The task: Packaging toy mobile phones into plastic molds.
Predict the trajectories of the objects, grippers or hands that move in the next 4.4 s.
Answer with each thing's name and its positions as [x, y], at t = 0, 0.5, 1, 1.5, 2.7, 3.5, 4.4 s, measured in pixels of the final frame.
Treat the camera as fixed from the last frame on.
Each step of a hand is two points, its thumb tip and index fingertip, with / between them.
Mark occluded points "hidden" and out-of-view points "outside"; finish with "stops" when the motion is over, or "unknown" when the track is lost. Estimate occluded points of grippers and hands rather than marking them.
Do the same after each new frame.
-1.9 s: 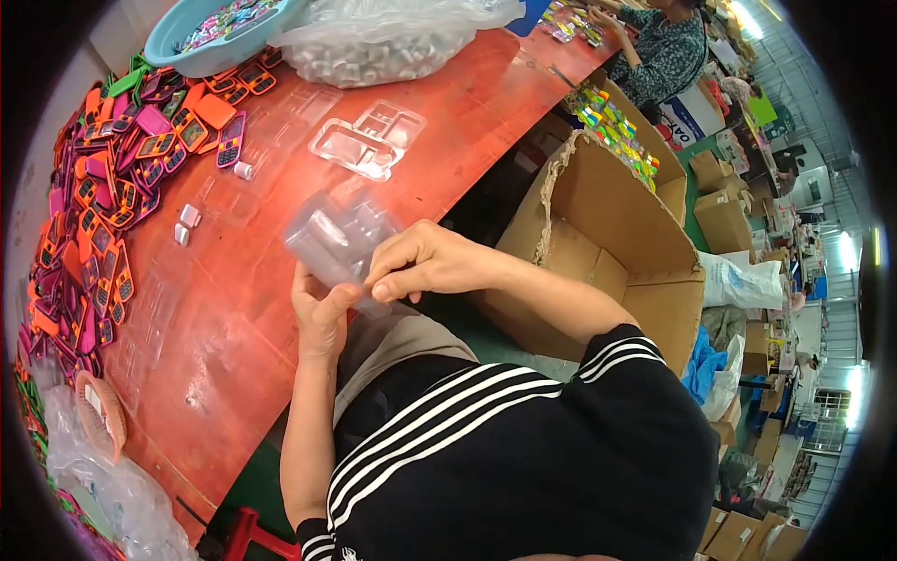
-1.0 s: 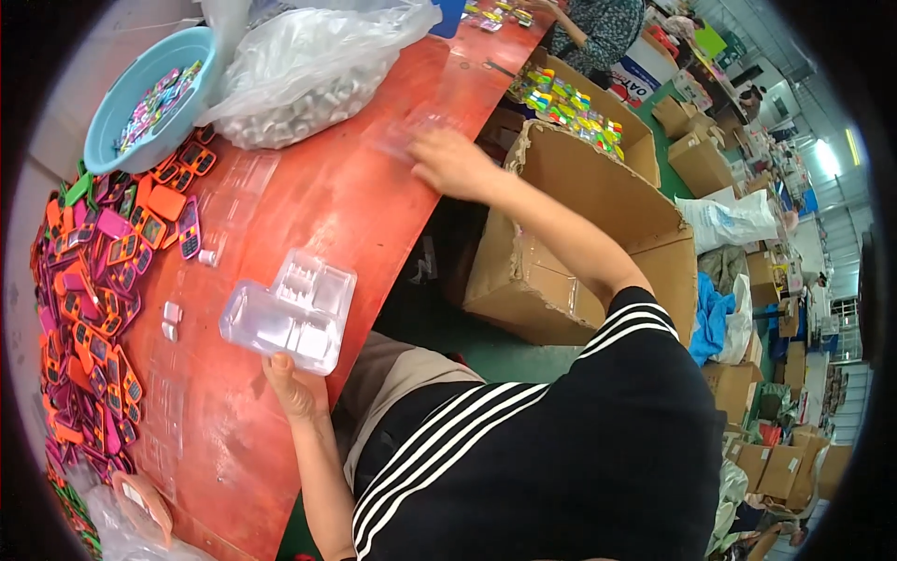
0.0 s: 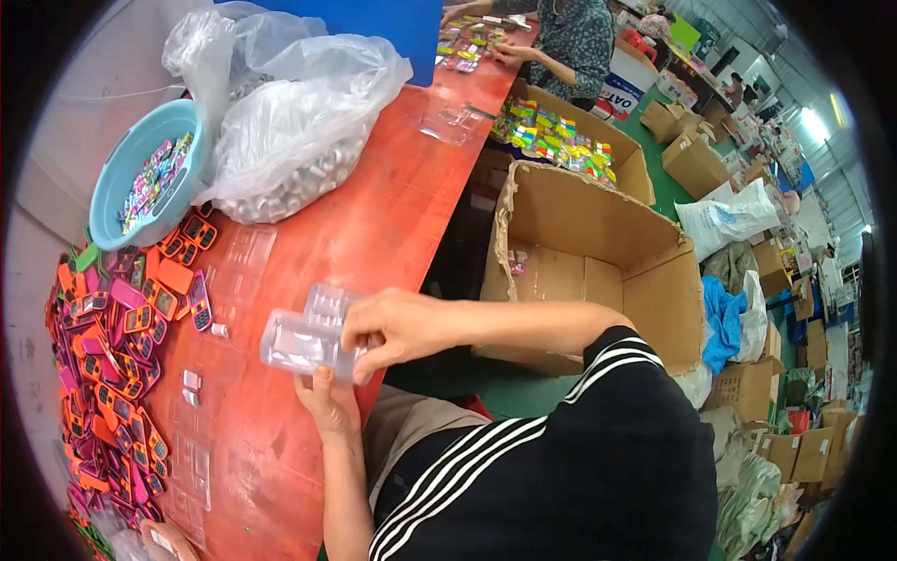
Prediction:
stack of clear plastic molds: [314, 334] [309, 345] [315, 343] [319, 377] [287, 436] [290, 467] [280, 508]
clear plastic mold: hidden [373, 230] [399, 162] stops
left hand: [321, 369]/[306, 335] [305, 374]/[295, 341] [314, 380]/[299, 340] [329, 403]/[298, 368] [292, 462]/[270, 430] [312, 492]/[287, 455] [288, 541]/[266, 501]
right hand: [361, 364]/[353, 335] [393, 239]/[403, 241] [371, 298]/[376, 272] [358, 378]/[362, 383] [326, 363]/[336, 363] [331, 489]/[332, 478] [307, 426]/[312, 413]

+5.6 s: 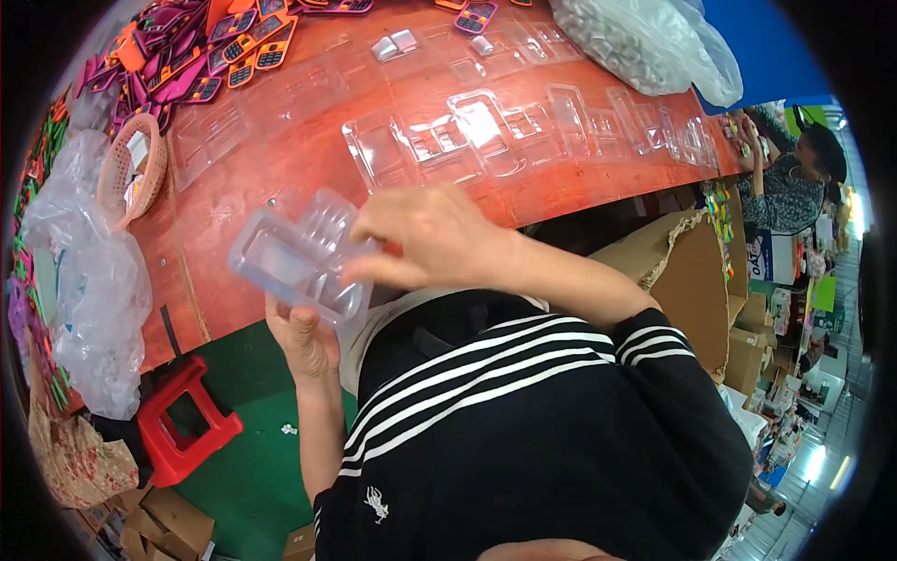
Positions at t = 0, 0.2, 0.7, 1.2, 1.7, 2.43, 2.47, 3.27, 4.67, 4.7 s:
stack of clear plastic molds: [304, 258] [308, 250] [241, 345] [225, 334] [208, 389] [196, 399] [196, 399] [204, 402] [148, 323] [149, 317]
clear plastic mold: hidden hidden [289, 232] [343, 173] stops
clear plastic mold: hidden hidden hidden hidden [171, 332] [197, 297] [197, 297] [209, 264] [227, 247] [227, 247]
left hand: [305, 313]/[287, 250] [315, 315]/[295, 250] [240, 384]/[225, 328] [235, 390]/[232, 326] [216, 421]/[199, 376] [212, 446]/[205, 387] [213, 447]/[203, 386] [211, 455]/[192, 396] [142, 341]/[138, 298] [138, 332]/[136, 294]
right hand: [355, 274]/[373, 240] [350, 336]/[348, 305] [277, 285]/[287, 276] [266, 394]/[272, 358] [194, 352]/[205, 345] [235, 437]/[225, 392] [238, 442]/[229, 398] [249, 270]/[221, 270] [167, 316]/[184, 321] [161, 302]/[180, 306]

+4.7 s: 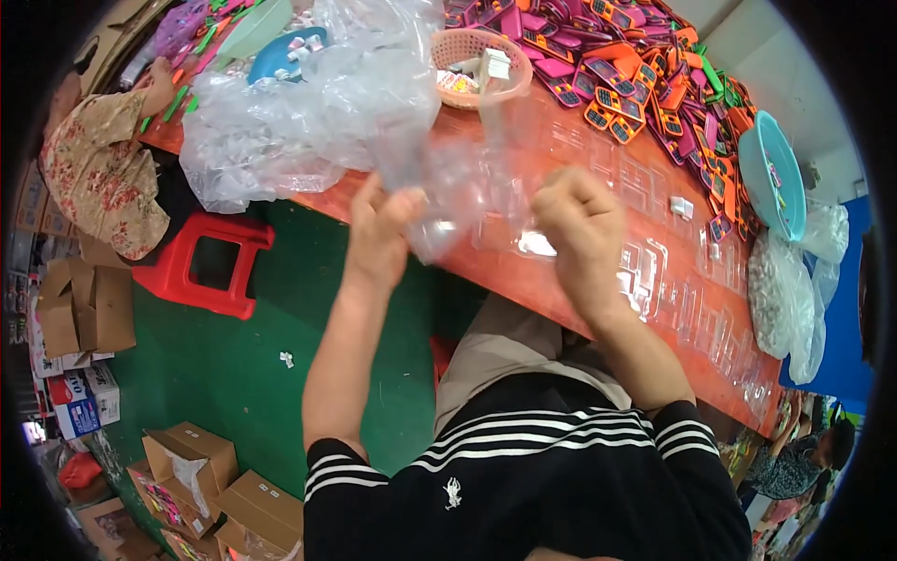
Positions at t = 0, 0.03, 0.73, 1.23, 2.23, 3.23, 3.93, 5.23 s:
stack of clear plastic molds: [432, 189] [425, 184] [293, 102] [295, 105] [600, 236] [612, 210] [451, 13] outside
clear plastic mold: [512, 147] [516, 146] [384, 163] [427, 161] hidden [489, 170] stops
left hand: [428, 196]/[427, 159] [418, 183]/[419, 152] [276, 96]/[283, 86] [263, 106]/[268, 100] [593, 195]/[603, 179] [587, 234]/[595, 213] [413, 8]/[423, 11] [543, 84]/[529, 60]
right hand: [510, 220]/[515, 239] [527, 209]/[536, 231] [355, 210]/[369, 209] [376, 225]/[379, 222] [645, 290]/[633, 263] [678, 341]/[659, 329] [641, 310]/[626, 306] [624, 109]/[620, 100]

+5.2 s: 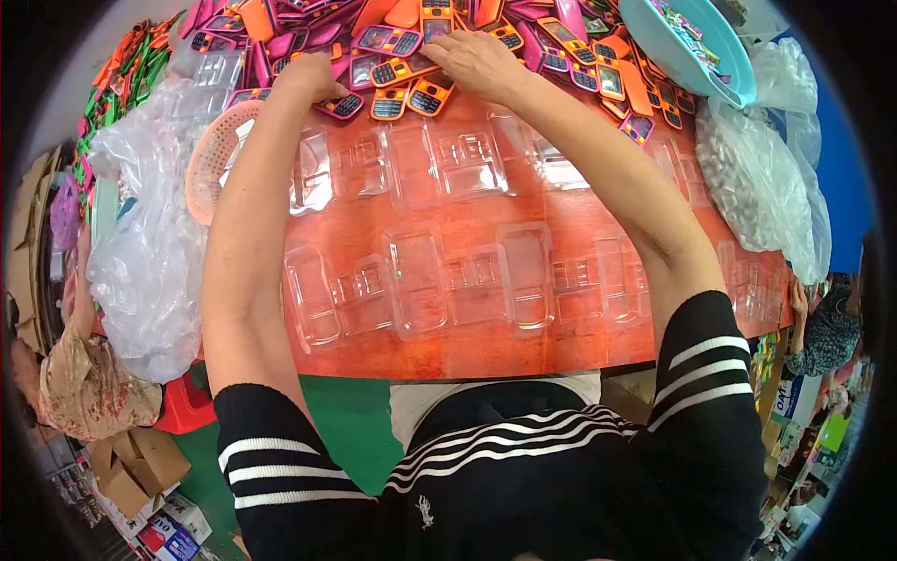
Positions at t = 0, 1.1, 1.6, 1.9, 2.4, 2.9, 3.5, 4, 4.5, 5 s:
orange toy phone: hidden [578, 72] [706, 145] [668, 158] [663, 170] stops
orange toy phone: hidden hidden [392, 17] [506, 107] [568, 216] [629, 149] [608, 173] stops
orange toy phone: hidden hidden hidden [521, 167] [574, 269] [574, 264] [539, 243] [525, 139] [510, 144] [510, 144]
left hand: [341, 91]/[316, 76] [414, 77]/[405, 57] [398, 29]/[375, 11] [504, 99]/[513, 107] [586, 209]/[590, 210] [575, 227]/[575, 201] [539, 245]/[528, 188] [483, 248]/[473, 207] [411, 120]/[406, 97] [385, 48]/[377, 34]
right hand: [442, 58]/[431, 50] [620, 76]/[612, 62] [725, 115]/[714, 107] [675, 124]/[667, 118] [668, 139]/[656, 128] [651, 122]/[634, 113] [596, 156]/[581, 142] [529, 96]/[524, 94] [530, 73]/[522, 65] [518, 69]/[519, 68]

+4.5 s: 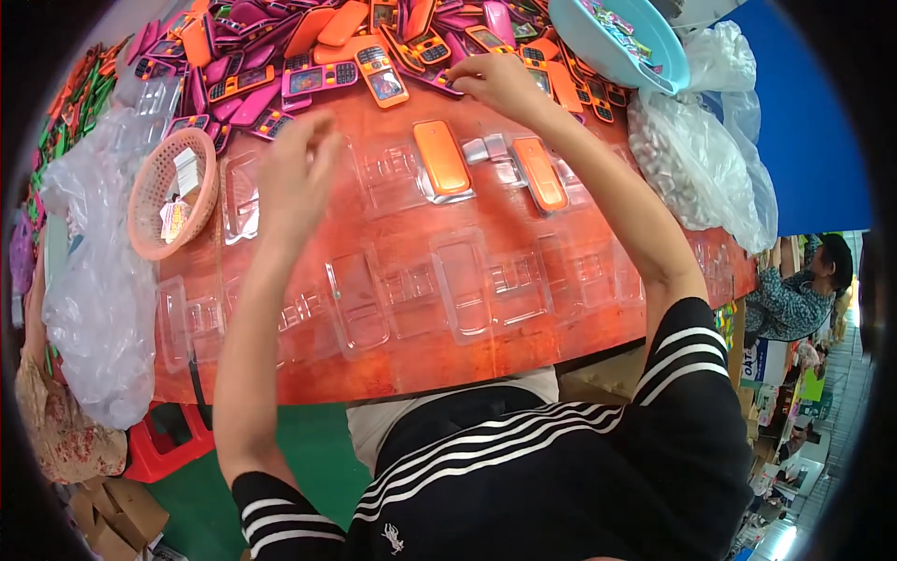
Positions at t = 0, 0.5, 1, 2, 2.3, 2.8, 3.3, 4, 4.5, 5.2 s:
pink toy phone: hidden hidden [458, 42] [339, 149] [341, 172] [344, 180] stops
pink toy phone: hidden hidden [296, 86] [186, 149] [213, 240] [271, 183] [262, 167] [239, 193] stops
pink toy phone: hidden hidden hidden [136, 252] [178, 336] [229, 343] [236, 359] [187, 382] [177, 320] [180, 324]
left hand: [338, 139]/[332, 117] [313, 69]/[306, 56] [296, 131]/[279, 93] [138, 203]/[133, 192] [173, 296]/[168, 285] [213, 311]/[220, 293] [184, 352]/[223, 316] [167, 405]/[166, 360] [163, 372]/[157, 359] [252, 226]/[235, 202]
right hand: [455, 82]/[447, 75] [444, 80]/[445, 78] [472, 46]/[463, 52] [355, 161]/[358, 145] [350, 194]/[370, 165] [272, 161]/[275, 149] [245, 139]/[249, 128] [214, 373]/[210, 337] [172, 295]/[173, 280] [447, 81]/[458, 78]

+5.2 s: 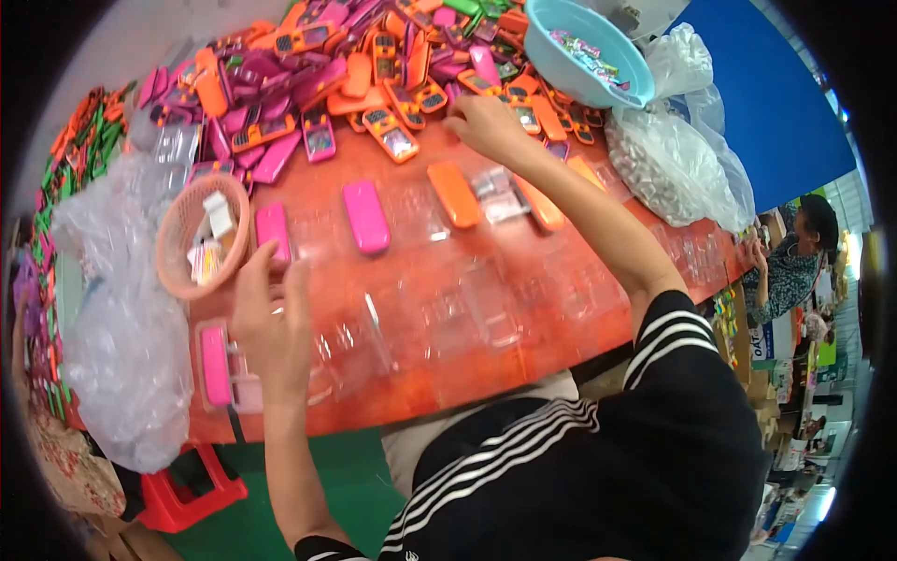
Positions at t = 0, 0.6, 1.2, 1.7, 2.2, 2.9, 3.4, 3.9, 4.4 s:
bunch of green toy phones: hidden [457, 3] [433, 48] [415, 52] [417, 48] [438, 37] [476, 124] [521, 219] [597, 277]
green toy phone: hidden hidden hidden hidden hidden hidden [531, 117] [682, 198] [737, 251]
left hand: [292, 265]/[272, 244] [447, 53]/[446, 37] [426, 20]/[430, 28] [425, 24]/[426, 33] [424, 20]/[424, 28] [410, 6]/[448, 18] [481, 85]/[503, 84] [529, 185]/[553, 181] [604, 243]/[616, 246]
right hand: [444, 125]/[452, 121] [451, 22]/[480, 25] outside [466, 11]/[466, 8] [420, 5]/outside [466, 18]/[463, 22] [543, 108]/[517, 88] [701, 206]/[693, 190] [746, 237]/[745, 232]

